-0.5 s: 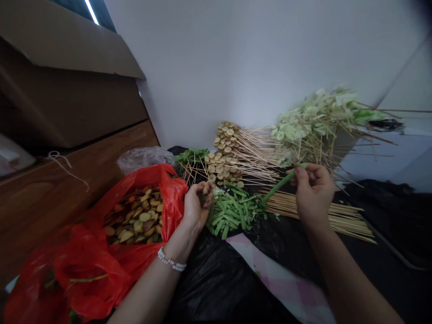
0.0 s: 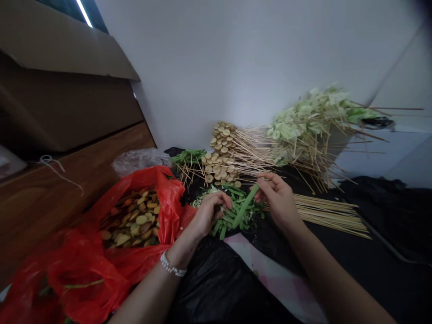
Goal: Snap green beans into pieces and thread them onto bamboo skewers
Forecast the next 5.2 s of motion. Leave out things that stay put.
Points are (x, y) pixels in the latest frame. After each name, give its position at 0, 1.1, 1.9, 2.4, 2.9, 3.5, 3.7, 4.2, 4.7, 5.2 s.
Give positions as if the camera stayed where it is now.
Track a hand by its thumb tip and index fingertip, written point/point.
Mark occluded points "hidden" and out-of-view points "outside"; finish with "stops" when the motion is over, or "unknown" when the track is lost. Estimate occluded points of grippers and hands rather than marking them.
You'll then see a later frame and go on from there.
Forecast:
black plastic sheet: (217, 285) (217, 285) (217, 285) (217, 285) (217, 285) (218, 294) (221, 308) (260, 280) (261, 280) (223, 275)
long green bean: (246, 205) (238, 193) (243, 182) hidden hidden hidden hidden hidden hidden hidden
left hand: (225, 202)/(231, 207) (234, 195)/(230, 210) (194, 177)/(200, 188) (210, 180)/(216, 189) (220, 178)/(224, 173) (241, 244)/(250, 244) (254, 274)/(261, 272) (252, 226)/(260, 220) (260, 232)/(269, 229) (181, 207)/(175, 195)
right hand: (257, 179)/(258, 177) (247, 186)/(250, 190) (243, 190)/(241, 196) (238, 195)/(235, 200) (244, 194)/(239, 197) (242, 198)/(237, 201) (244, 195)/(238, 198) (290, 243)/(284, 229) (306, 244)/(292, 235) (280, 237)/(270, 239)

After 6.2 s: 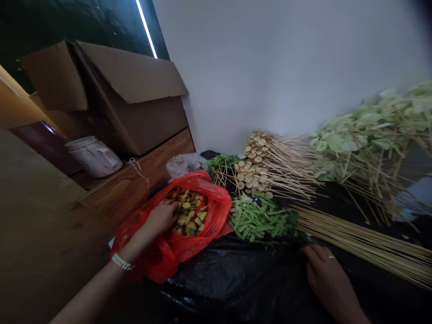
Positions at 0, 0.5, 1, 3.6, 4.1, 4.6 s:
red plastic bag of potato slices: (173, 226) (173, 225) (175, 225) (160, 239) (162, 240) (165, 237)
bunch of whole green beans: hidden hidden hidden (145, 225) (146, 224) (161, 214)
left hand: (180, 216)/(180, 213) (183, 207)/(182, 203) (176, 198)/(181, 191) (142, 233)/(141, 231) (138, 230)/(141, 227) unknown

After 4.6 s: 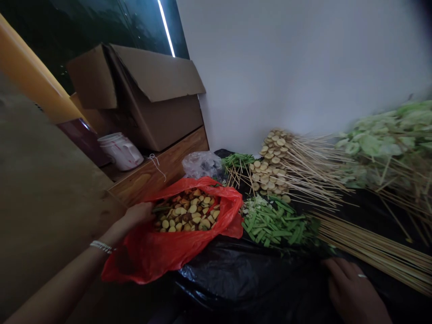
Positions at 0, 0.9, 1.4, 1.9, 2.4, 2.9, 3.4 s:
red plastic bag of potato slices: (180, 230) (189, 226) (189, 225) (189, 225) (189, 225) (167, 201) (182, 225)
bunch of whole green beans: (177, 207) (204, 190) (182, 192) (277, 223) (297, 240) stops
right hand: (335, 273)/(323, 273) (334, 272)/(319, 265) (332, 271)/(318, 264) (335, 268)/(321, 263) (334, 270)/(319, 262) (334, 272)/(320, 264) (252, 253)/(236, 219)

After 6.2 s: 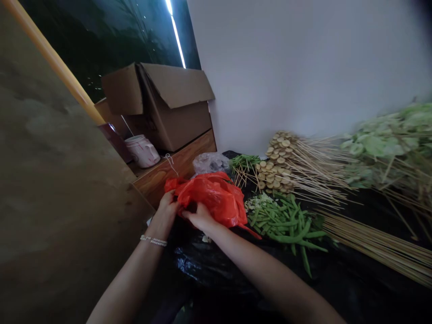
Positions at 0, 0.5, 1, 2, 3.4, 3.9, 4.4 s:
red plastic bag of potato slices: hidden (201, 201) (193, 208) (192, 209) hidden (192, 204) (199, 197)
green leaf with stem: hidden (191, 240) (237, 270) (220, 224) hidden hidden hidden

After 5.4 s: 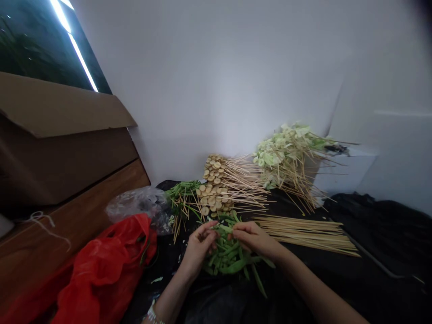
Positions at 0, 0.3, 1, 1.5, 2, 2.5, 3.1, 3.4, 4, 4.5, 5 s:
green leaf with stem: hidden hidden hidden hidden hidden hidden (185, 222) (176, 228) (172, 230) stops
short green bean: (224, 229) (223, 244) (217, 236) (215, 242) (199, 259) hidden hidden hidden hidden hidden hidden
long green bean: hidden hidden hidden hidden hidden hidden (236, 238) (235, 232) (229, 231) (217, 232) (213, 238)
left hand: (218, 233)/(218, 226) (221, 246)/(225, 246) (216, 244)/(220, 246) (212, 246)/(210, 258) (202, 233)/(203, 246) (200, 230)/(201, 215) (166, 219)/(163, 234) (176, 219)/(175, 225) (218, 239)/(219, 249) (214, 240)/(218, 245) (209, 236)/(209, 246)
right hand: (231, 233)/(230, 244) (230, 247)/(235, 259) (222, 240)/(223, 242) (221, 245)/(220, 250) (235, 227)/(229, 223) (235, 220)/(230, 220) (241, 207)/(238, 211) (244, 205)/(243, 207) (241, 215)/(237, 202) (224, 236)/(222, 234) (221, 240)/(217, 239)

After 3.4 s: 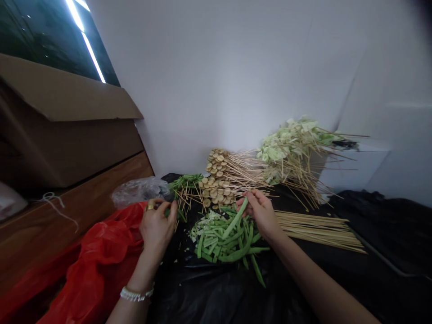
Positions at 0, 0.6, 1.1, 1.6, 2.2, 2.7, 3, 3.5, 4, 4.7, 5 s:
long green bean: (236, 219) (229, 218) (218, 220) (214, 224) (226, 225) (224, 218) (222, 210) (217, 221) (219, 220) hidden hidden
left hand: (178, 205)/(177, 211) (219, 226)/(219, 236) (214, 226)/(218, 232) (210, 222)/(209, 232) (221, 226)/(221, 238) (220, 226)/(219, 234) (197, 209)/(197, 218) (221, 228)/(220, 239) (213, 219)/(216, 228) (205, 216)/(209, 216) (208, 216)/(205, 223)
right hand: (246, 192)/(244, 196) (242, 202)/(239, 190) (224, 223)/(222, 222) (222, 226)/(217, 225) (232, 204)/(235, 206) (231, 205)/(235, 209) (230, 208)/(236, 210) (222, 227)/(218, 224) (227, 217)/(224, 224) (235, 237)/(233, 237) (232, 234)/(232, 235)

